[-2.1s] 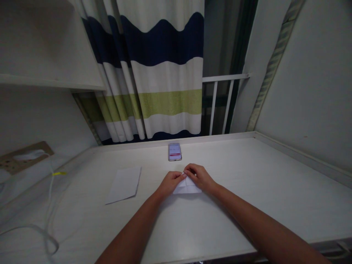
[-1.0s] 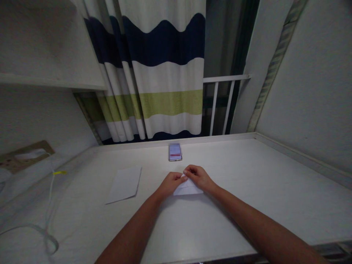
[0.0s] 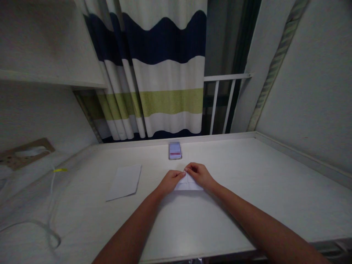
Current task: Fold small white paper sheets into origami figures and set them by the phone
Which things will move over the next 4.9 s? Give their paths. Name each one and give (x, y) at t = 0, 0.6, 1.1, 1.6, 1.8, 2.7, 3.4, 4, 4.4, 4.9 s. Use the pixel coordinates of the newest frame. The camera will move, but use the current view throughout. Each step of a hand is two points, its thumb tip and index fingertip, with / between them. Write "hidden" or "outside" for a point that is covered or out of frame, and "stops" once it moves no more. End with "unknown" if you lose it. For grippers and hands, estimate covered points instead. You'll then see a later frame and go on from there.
folded white origami paper: (188, 183) (189, 180) (189, 181) (185, 175) (180, 171) (181, 173) stops
left hand: (187, 174)/(183, 184) (186, 173)/(186, 183) (190, 177)/(186, 184) (186, 173)/(184, 175) (180, 168)/(176, 161) (180, 169)/(180, 169) (180, 169)/(180, 168) (182, 172)/(182, 170) (178, 166)/(182, 166) (180, 168)/(183, 166)
right hand: (185, 170)/(186, 174) (187, 166)/(188, 170) (186, 168)/(187, 172) (187, 167)/(184, 166) (187, 171)/(185, 165) (186, 174)/(184, 170) (188, 177)/(184, 166) (188, 180)/(184, 172) (187, 175)/(184, 170) (188, 170)/(186, 169)

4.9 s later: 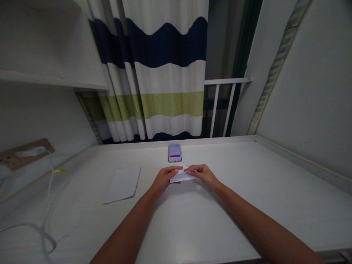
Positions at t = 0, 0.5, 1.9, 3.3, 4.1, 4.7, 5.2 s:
folded white origami paper: (182, 175) (183, 172) (183, 170) (182, 170) (183, 172) (181, 169) (181, 168)
left hand: (179, 170)/(183, 168) (178, 169)/(179, 173) (180, 171)/(179, 173) (183, 173)/(182, 171) (182, 173)/(181, 170) (179, 170)/(178, 167) (174, 167)/(175, 160)
right hand: (187, 173)/(185, 171) (189, 169)/(187, 171) (187, 170)/(191, 171) (183, 175)/(185, 173) (185, 171)/(186, 169) (187, 168)/(185, 167) (191, 166)/(189, 159)

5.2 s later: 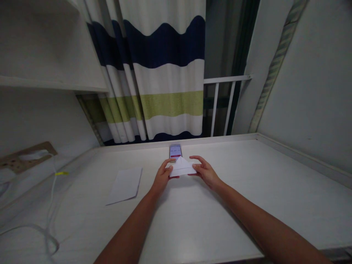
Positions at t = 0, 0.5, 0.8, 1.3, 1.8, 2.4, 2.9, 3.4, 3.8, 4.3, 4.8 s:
folded white origami paper: (182, 168) (182, 169) (182, 169) (183, 167) (184, 167) (184, 167) (183, 170) (183, 175) (185, 177) (183, 180) (185, 182)
left hand: (175, 167)/(175, 160) (181, 172)/(182, 169) (180, 173)/(181, 168) (178, 170)/(178, 164) (177, 170)/(177, 165) (176, 169)/(177, 167) (175, 169)/(176, 169) (181, 173)/(182, 177) (181, 174)/(182, 178) (182, 176)/(183, 179) (184, 177)/(186, 180)
right hand: (192, 165)/(189, 158) (190, 168)/(186, 167) (188, 172)/(185, 166) (190, 170)/(188, 165) (191, 169)/(189, 164) (191, 167)/(189, 165) (191, 168)/(188, 167) (189, 170)/(186, 171) (190, 172)/(189, 174) (188, 174)/(188, 177) (187, 176)/(187, 178)

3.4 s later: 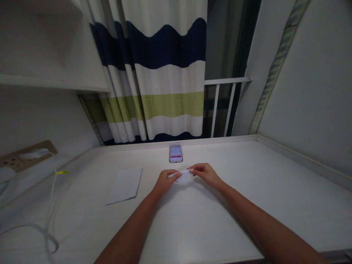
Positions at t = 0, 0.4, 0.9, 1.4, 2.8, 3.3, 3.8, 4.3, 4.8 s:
folded white origami paper: (184, 176) (185, 177) (184, 180) (185, 183) (185, 177) (184, 172) (186, 169) (185, 175) (187, 179)
left hand: (182, 174)/(182, 178) (181, 175)/(183, 178) (182, 176)/(183, 180) (184, 178)/(186, 180) (182, 174)/(183, 177) (179, 169)/(181, 170) (180, 169)/(183, 168) (185, 176)/(184, 176) (188, 181)/(185, 180)
right hand: (189, 171)/(187, 171) (190, 173)/(189, 175) (188, 175)/(188, 178) (187, 177)/(187, 178) (189, 172)/(188, 174) (192, 166)/(190, 168) (194, 164)/(190, 163) (192, 166)/(189, 167) (190, 169)/(187, 167)

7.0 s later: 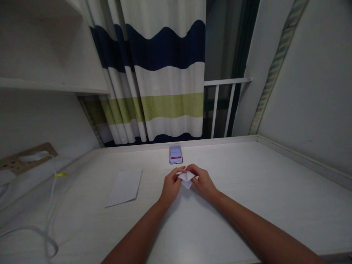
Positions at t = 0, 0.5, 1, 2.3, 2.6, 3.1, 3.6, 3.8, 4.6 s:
left hand: (183, 177)/(187, 173) (186, 177)/(187, 169) (188, 178)/(184, 169) (189, 180)/(184, 173) (189, 179)/(187, 176) (188, 177)/(186, 182) (187, 176)/(187, 184) (186, 176)/(186, 186) (182, 172)/(183, 173)

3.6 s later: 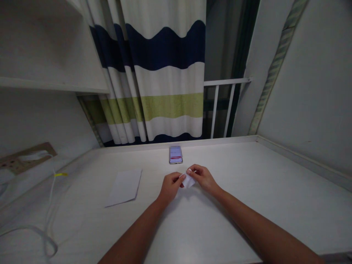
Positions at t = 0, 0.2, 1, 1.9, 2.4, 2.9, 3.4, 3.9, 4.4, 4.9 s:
folded white origami paper: (188, 180) (189, 181) (184, 173) (183, 172) (184, 174) (182, 174) (182, 175) (183, 174) (184, 173) (185, 178)
left hand: (186, 176)/(186, 184) (186, 176)/(186, 186) (182, 172)/(182, 173) (185, 176)/(184, 172) (186, 179)/(185, 173) (184, 178)/(185, 173) (184, 178)/(185, 174) (184, 177)/(184, 175) (179, 172)/(182, 170) (183, 176)/(183, 173)

